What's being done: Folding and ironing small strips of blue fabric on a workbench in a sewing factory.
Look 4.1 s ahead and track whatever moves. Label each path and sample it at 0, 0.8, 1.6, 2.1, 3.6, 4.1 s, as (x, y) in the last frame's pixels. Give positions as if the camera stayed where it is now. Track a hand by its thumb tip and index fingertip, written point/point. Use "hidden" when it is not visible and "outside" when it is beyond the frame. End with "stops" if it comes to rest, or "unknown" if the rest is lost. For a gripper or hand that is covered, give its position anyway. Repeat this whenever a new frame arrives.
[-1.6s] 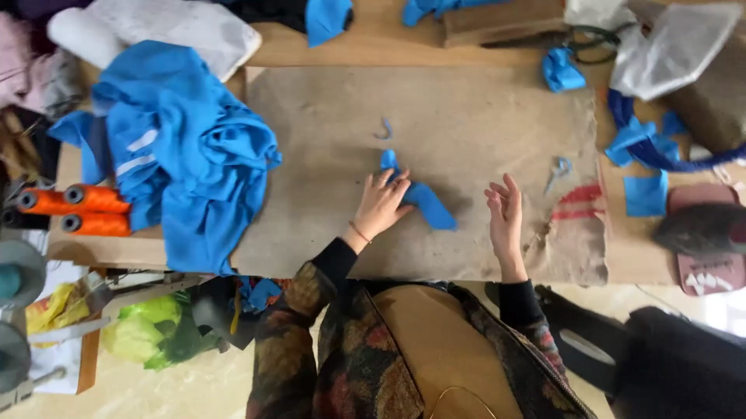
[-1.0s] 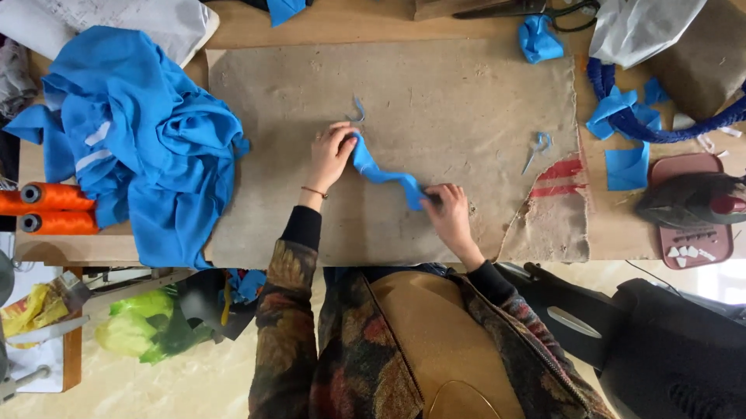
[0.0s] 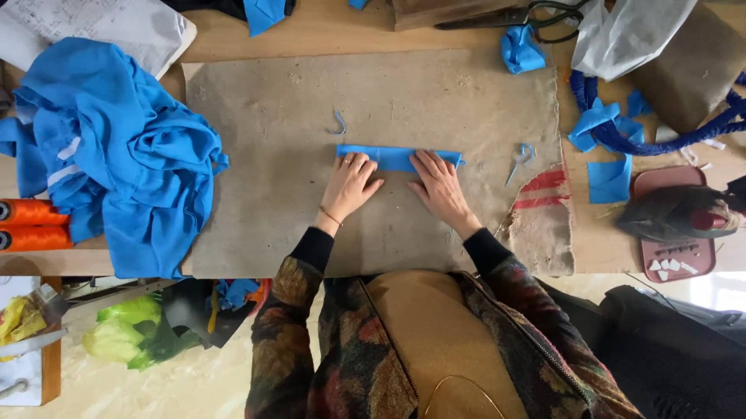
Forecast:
ragged white cloth scrap: hidden hidden hidden hidden (613, 18) (526, 138)
left hand: (380, 183)/(373, 170) (390, 191)/(393, 172) (439, 198)/(444, 169) (447, 195)/(444, 163) (457, 198)/(457, 167) (456, 200)/(456, 170)
right hand: (409, 184)/(410, 157) (431, 193)/(436, 164) (444, 200)/(445, 177) (453, 200)/(449, 165) outside (568, 80)/(552, 72)

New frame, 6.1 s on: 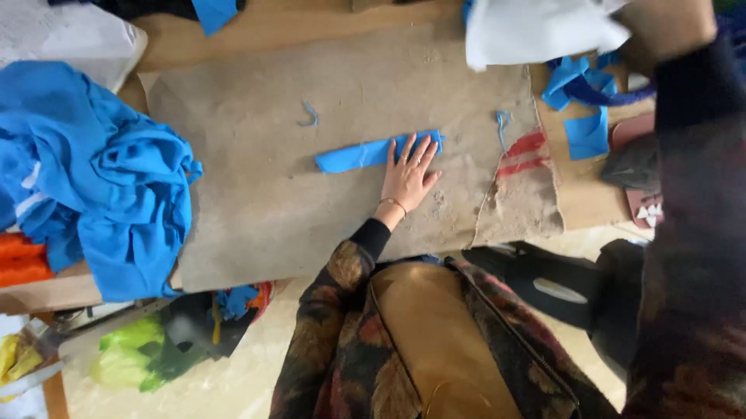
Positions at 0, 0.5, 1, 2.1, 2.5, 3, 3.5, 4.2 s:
square white pressing cloth: hidden hidden (510, 19) (439, 118) (450, 115) (426, 136) stops
steam iron with blue hose: (635, 166) (635, 166) (635, 166) (635, 166) (635, 166) (668, 128) (504, 54) (402, 74)
left hand: (441, 168)/(439, 137) (442, 169)/(439, 138) (442, 168)/(439, 139) (383, 179)/(386, 163) (378, 198)/(382, 184) (376, 208)/(379, 194) (388, 206)/(390, 194) (402, 183)/(405, 174)

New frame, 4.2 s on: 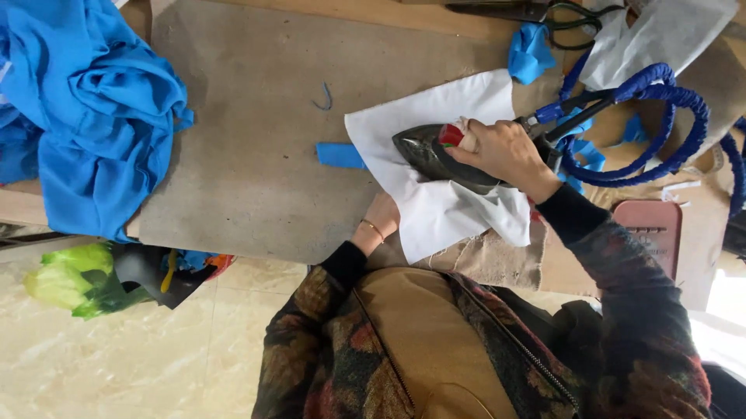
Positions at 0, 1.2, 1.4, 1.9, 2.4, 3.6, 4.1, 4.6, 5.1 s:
blue fabric strip: (339, 155) (339, 155) (339, 155) (338, 159) (333, 161) (314, 171) stops
steam iron with blue hose: (455, 154) (399, 162) (396, 163) (396, 171) (380, 167) (325, 169) (340, 179) (375, 184) (316, 192)
left hand: (398, 197)/(404, 189) (345, 193)/(335, 170) (336, 184)/(330, 166) (321, 150)/(313, 156) (313, 159)/(314, 149) (302, 170)/(270, 163) (267, 200)/(264, 191) (315, 195)/(320, 172) (284, 202)/(280, 189)
right hand: (450, 152)/(472, 130) (413, 155)/(424, 124) (405, 156)/(417, 126) (408, 162)/(422, 134) (398, 155)/(420, 130) (341, 151)/(367, 132) (364, 160)/(383, 137) (395, 164)/(421, 145) (337, 166)/(364, 151)

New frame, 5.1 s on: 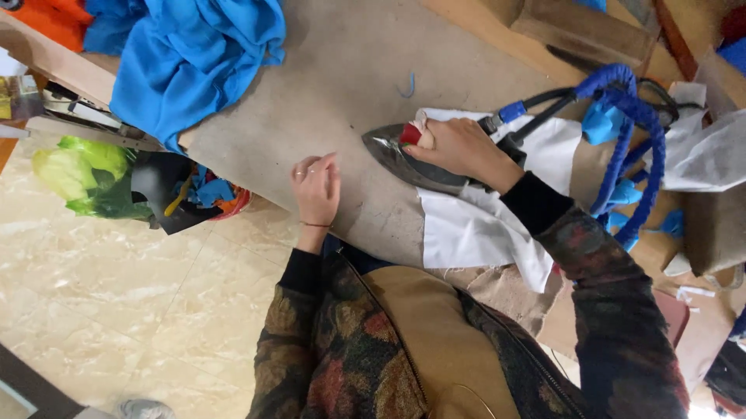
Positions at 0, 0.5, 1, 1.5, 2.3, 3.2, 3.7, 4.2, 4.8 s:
blue fabric strip: (393, 145) (393, 145) (393, 145) (409, 149) (396, 147) (388, 114) (442, 174) (443, 175) (460, 173)
square white pressing cloth: (487, 207) (487, 207) (487, 207) (487, 207) (487, 207) (641, 123) (611, 136) stops
steam iron with blue hose: (422, 155) (451, 173) (473, 192) (533, 294) (647, 348) (654, 346) stops
left hand: (335, 167)/(338, 155) (330, 169)/(332, 158) (367, 143)/(363, 136) (381, 137)/(372, 124) (382, 137)/(374, 123) (400, 111)/(397, 108) (465, 248)/(480, 232) (398, 153)/(398, 134) (410, 148)/(407, 123)
right hand: (406, 151)/(433, 147) (440, 174)/(466, 170) (465, 196)/(493, 183) (559, 293)/(543, 283) (619, 336)/(674, 324) (666, 161)/outside (520, 217)/(529, 206) (480, 209)/(497, 205) (515, 231)/(520, 228)

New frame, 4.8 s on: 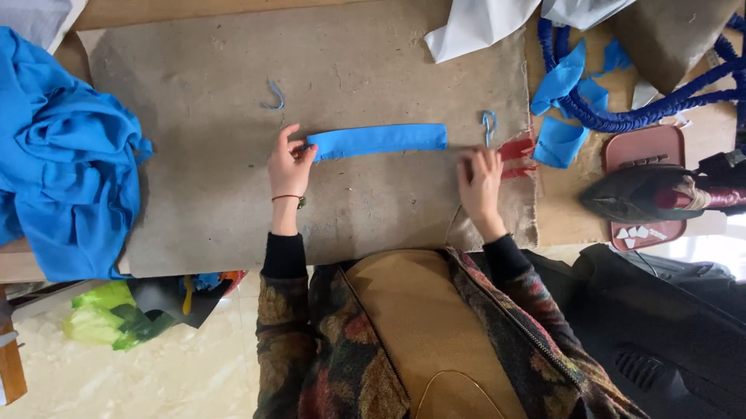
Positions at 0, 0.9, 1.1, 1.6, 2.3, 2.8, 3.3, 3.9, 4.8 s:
blue fabric strip: (378, 139) (371, 138) (371, 136) (369, 140) (370, 143) (377, 148) (378, 148) (380, 152) (396, 145)
thin blue fabric trimming: (488, 125) (488, 125) (488, 125) (488, 125) (488, 125) (488, 125) (488, 125) (488, 122) (502, 114)
left hand: (318, 147)/(299, 127) (311, 143)/(290, 127) (310, 144)/(290, 130) (410, 164)/(414, 136) (431, 147)/(427, 133) (439, 138)/(435, 133) (441, 140)/(440, 135) (443, 136)/(438, 130) (379, 141)/(372, 124)
right hand: (460, 161)/(462, 155) (417, 172)/(424, 146) (416, 170)/(425, 145) (414, 172)/(425, 149) (449, 166)/(458, 149) (436, 149)/(453, 127) (441, 139)/(441, 137) (470, 139)/(484, 134) (453, 161)/(454, 135)

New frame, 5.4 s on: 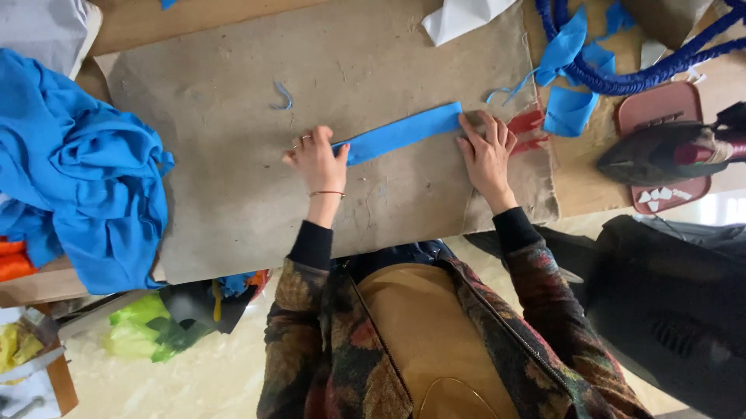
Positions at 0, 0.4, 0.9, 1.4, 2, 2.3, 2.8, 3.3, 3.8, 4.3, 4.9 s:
steam iron with blue hose: (660, 154) (660, 154) (660, 154) (661, 152) (526, 126) (514, 128) (512, 127) (508, 133) (499, 137) (535, 153) (453, 156)
left hand: (343, 150)/(332, 140) (442, 145)/(453, 121) (445, 140)/(454, 120) (449, 138)/(457, 117) (445, 139)/(453, 121) (441, 143)/(450, 123) (370, 166)/(361, 145) (366, 166)/(356, 145) (366, 166)/(356, 145) (365, 166)/(355, 145) (316, 177)/(292, 170)
right hand: (459, 139)/(459, 118) (458, 144)/(460, 120) (578, 161)/(597, 139) (668, 164)/(693, 132) (521, 116)/(547, 97) (505, 115)/(531, 94) (505, 113)/(529, 91) (501, 126)/(527, 105) (496, 137)/(519, 112) (535, 148)/(558, 128) (446, 160)/(469, 129)

